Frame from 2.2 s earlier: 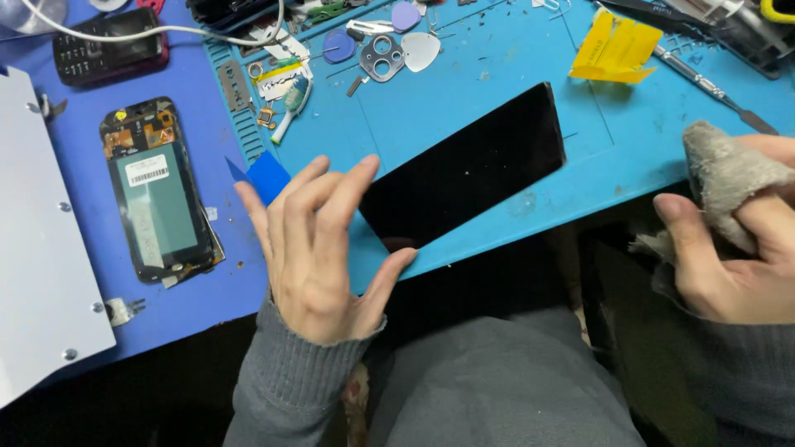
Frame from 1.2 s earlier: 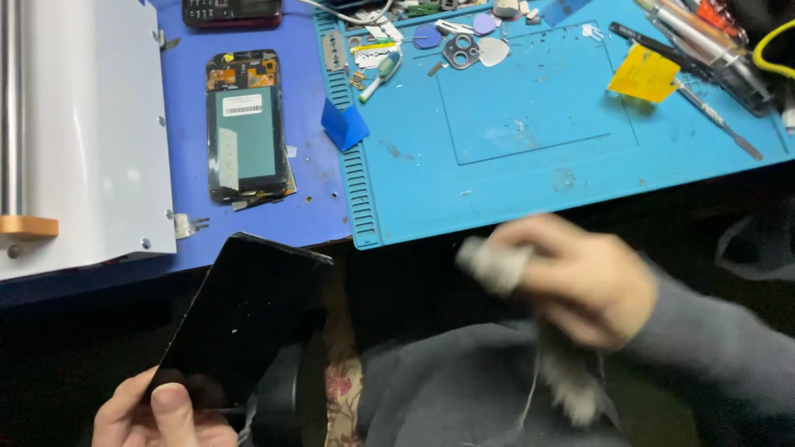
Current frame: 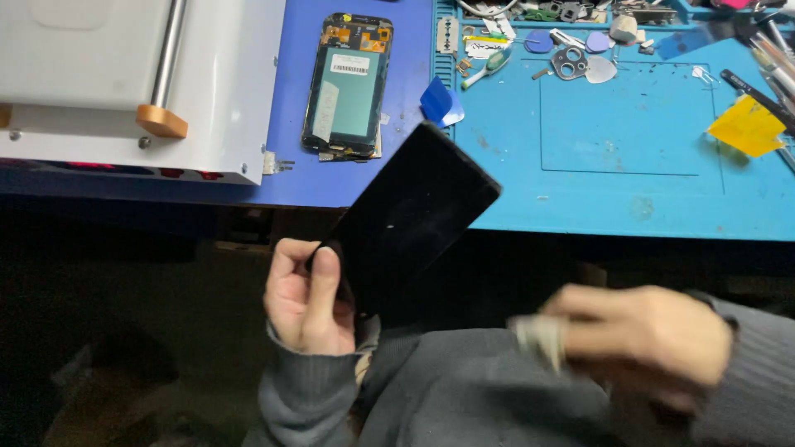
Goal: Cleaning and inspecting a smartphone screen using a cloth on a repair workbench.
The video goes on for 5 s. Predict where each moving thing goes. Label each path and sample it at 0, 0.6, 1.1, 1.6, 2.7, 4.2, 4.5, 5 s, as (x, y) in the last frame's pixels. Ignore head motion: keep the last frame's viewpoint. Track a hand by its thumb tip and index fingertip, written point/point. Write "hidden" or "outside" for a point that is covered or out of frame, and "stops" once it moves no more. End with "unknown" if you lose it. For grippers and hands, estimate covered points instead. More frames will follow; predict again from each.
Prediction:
black smartphone screen panel: (407, 217) (574, 233) (600, 232) (607, 216) (575, 234) (613, 188) (541, 182) (504, 183)
gray-beige cleaning cloth: (547, 341) (622, 240) (648, 258) (656, 248) (681, 187) (657, 281) (634, 282) (627, 223)
left hand: (329, 256)/(323, 257) (612, 307)/(541, 177) (582, 233)/(597, 198) (585, 229)/(598, 201) (571, 245)/(571, 200) (573, 204)/(555, 162) (610, 199)/(612, 163) (587, 206)/(588, 166)
right hand: (562, 361)/(544, 336) (635, 259)/(623, 231) (663, 298)/(636, 237) (681, 247)/(640, 218) (712, 205)/(669, 164) (732, 194)/(715, 189) (634, 228)/(614, 211) (632, 232)/(636, 225)

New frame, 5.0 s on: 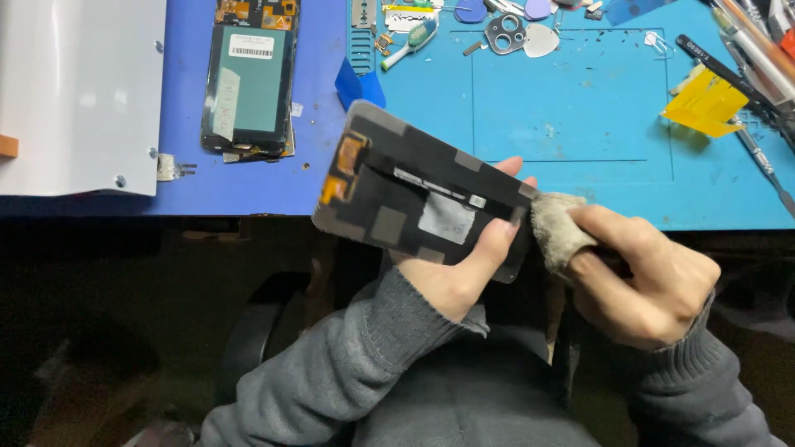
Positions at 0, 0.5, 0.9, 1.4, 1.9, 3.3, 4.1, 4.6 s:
black smartphone screen panel: (425, 192) (414, 195) (418, 196) (455, 190) (479, 227) (418, 221) (560, 267) (366, 248)
gray-beige cleaning cloth: (562, 232) (545, 232) (550, 221) (575, 244) (561, 199) (575, 185) (676, 245) (521, 302)
left hand: (513, 218)/(518, 170) (506, 218)/(509, 165) (507, 223)/(513, 160) (499, 216)/(476, 195) (521, 256)/(511, 225) (506, 198)/(479, 147) (498, 305)/(547, 242) (355, 248)/(339, 200)
right hand: (566, 243)/(571, 234) (550, 235)/(562, 243) (562, 225)/(571, 210) (561, 290)/(569, 273) (558, 221)/(553, 210) (559, 202)/(545, 194) (648, 231)/(648, 210) (491, 350)/(499, 358)

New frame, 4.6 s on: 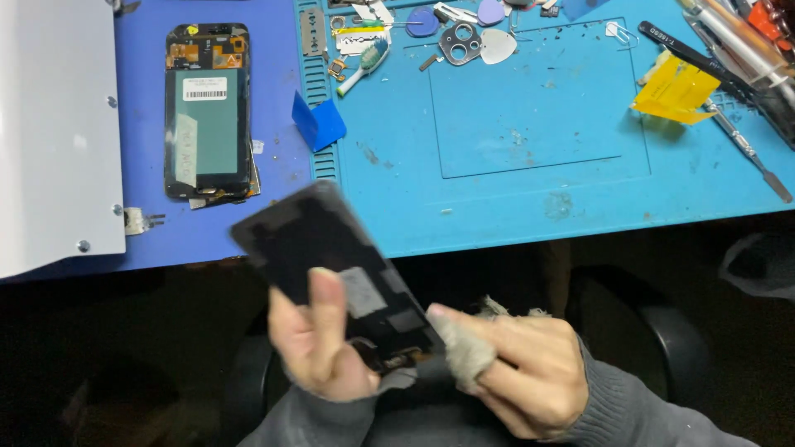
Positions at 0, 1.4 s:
black smartphone screen panel: (335, 281) (438, 178)
gray-beige cleaning cloth: (470, 348) outside
left hand: (320, 284)/(304, 232) (451, 153)/(386, 120)

